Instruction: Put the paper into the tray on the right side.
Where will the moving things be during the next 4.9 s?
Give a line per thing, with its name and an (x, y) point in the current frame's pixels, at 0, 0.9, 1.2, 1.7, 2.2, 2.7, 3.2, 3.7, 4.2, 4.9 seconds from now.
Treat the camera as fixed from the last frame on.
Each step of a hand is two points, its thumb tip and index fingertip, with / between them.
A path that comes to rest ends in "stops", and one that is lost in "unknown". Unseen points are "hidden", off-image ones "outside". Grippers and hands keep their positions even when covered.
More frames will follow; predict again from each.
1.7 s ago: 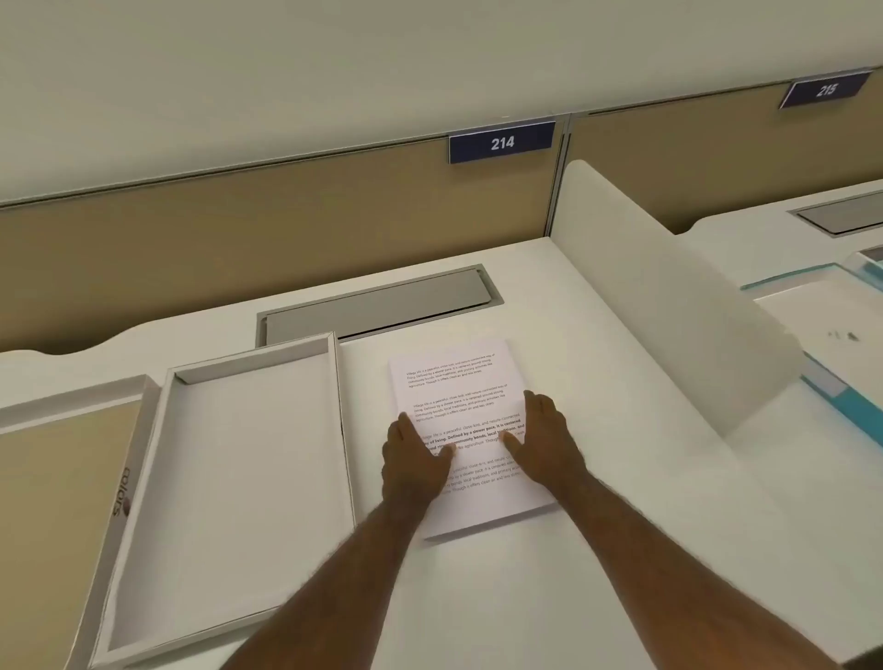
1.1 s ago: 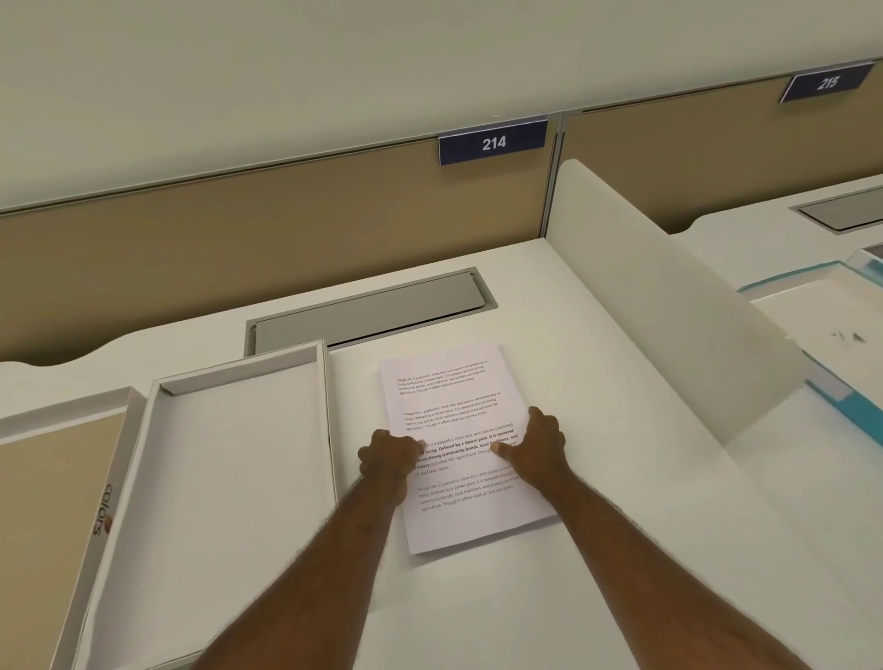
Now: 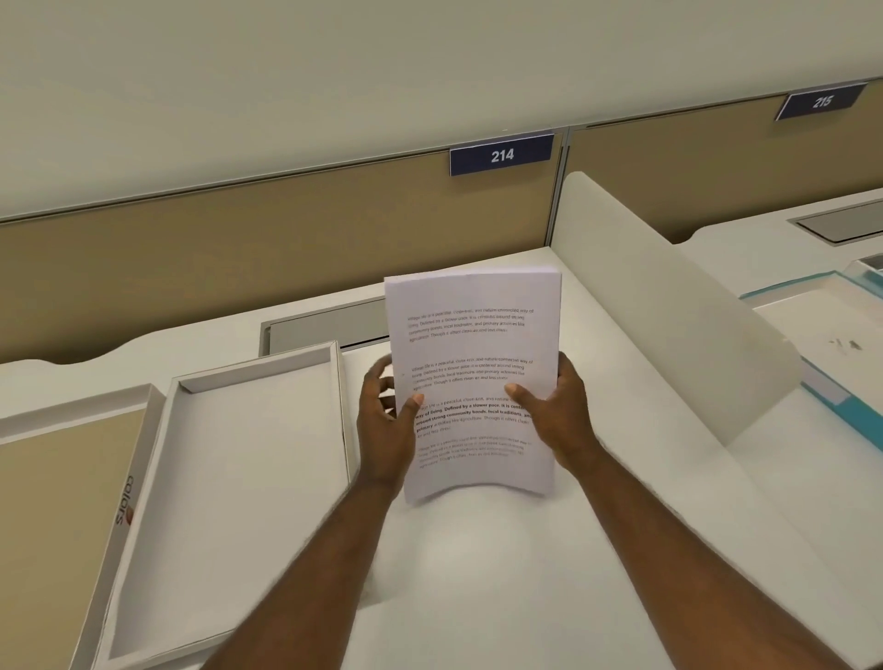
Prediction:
stack of printed paper: (476, 384) (465, 400) (464, 395) (468, 386) (363, 390) (234, 464) (239, 470) (243, 477) (244, 482) (237, 485)
left hand: (420, 392)/(394, 360) (417, 386)/(381, 369) (413, 386)/(390, 365) (408, 404)/(397, 399) (291, 398)/(283, 397) (173, 464)/(166, 466) (187, 469)/(176, 478) (193, 479)/(181, 483) (200, 507)/(162, 472) (193, 506)/(182, 479)
right hand: (507, 390)/(529, 362) (502, 385)/(538, 356) (502, 388)/(535, 362) (524, 410)/(535, 394) (416, 385)/(423, 364) (291, 439)/(308, 423) (287, 444)/(305, 430) (293, 455)/(313, 445) (286, 468)/(316, 451) (268, 477)/(295, 444)

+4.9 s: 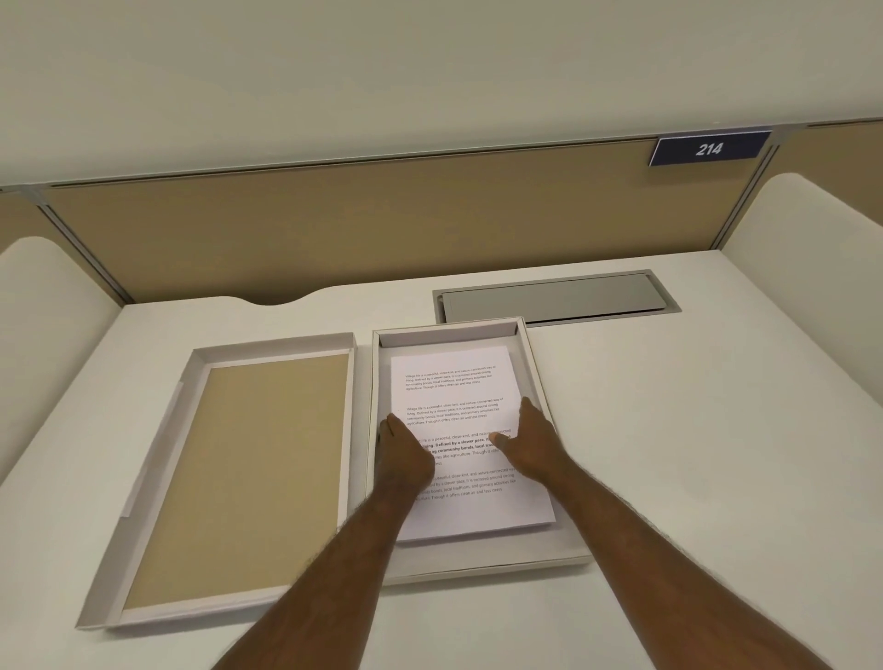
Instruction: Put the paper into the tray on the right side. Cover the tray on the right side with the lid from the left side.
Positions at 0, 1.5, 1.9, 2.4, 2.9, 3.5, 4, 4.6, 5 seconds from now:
green and white box lid: (243, 470) (276, 463) (273, 435) (296, 278) (287, 218) (403, 205) (420, 300) (455, 381) (453, 406)
left hand: (417, 449)/(402, 423) (127, 535)/(126, 506) (117, 492)/(125, 472) (169, 369)/(178, 330) (303, 333)/(264, 300) (395, 383)/(372, 317) (314, 339)/(340, 342) (369, 400)/(363, 385) (369, 419)/(364, 405)
right hand: (491, 434)/(507, 408) (343, 481)/(341, 459) (347, 451)/(342, 407) (405, 311)/(400, 270) (278, 276)/(313, 232) (403, 277)/(436, 251) (515, 325)/(498, 287) (535, 351)/(544, 326) (535, 384)/(538, 364)

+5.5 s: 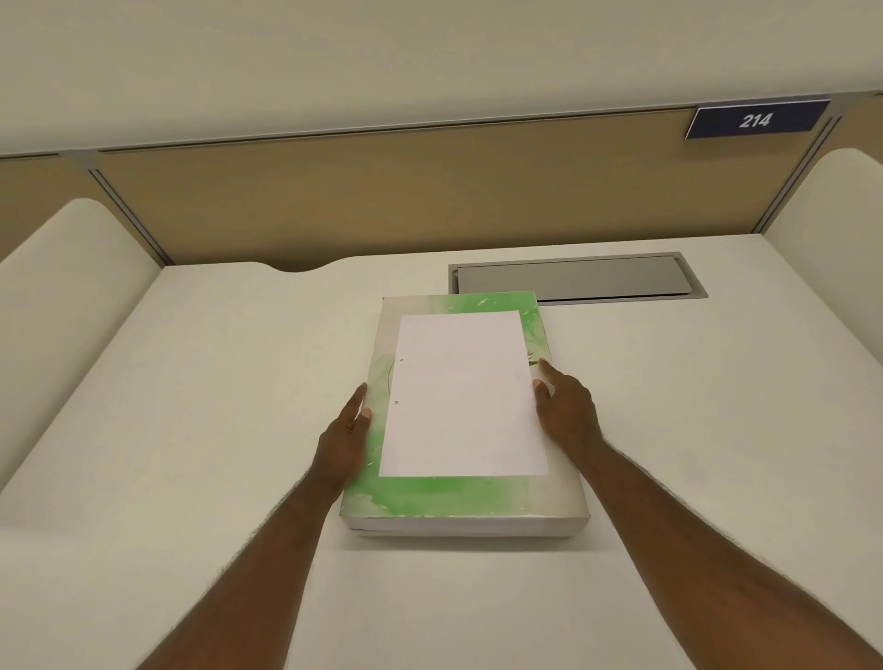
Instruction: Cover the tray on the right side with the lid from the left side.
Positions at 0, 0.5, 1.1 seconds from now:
left hand: (367, 409)/(365, 384) (380, 415)/(371, 385) (392, 408)/(379, 374)
right hand: (540, 383)/(546, 362) (528, 391)/(537, 367) (519, 393)/(534, 365)

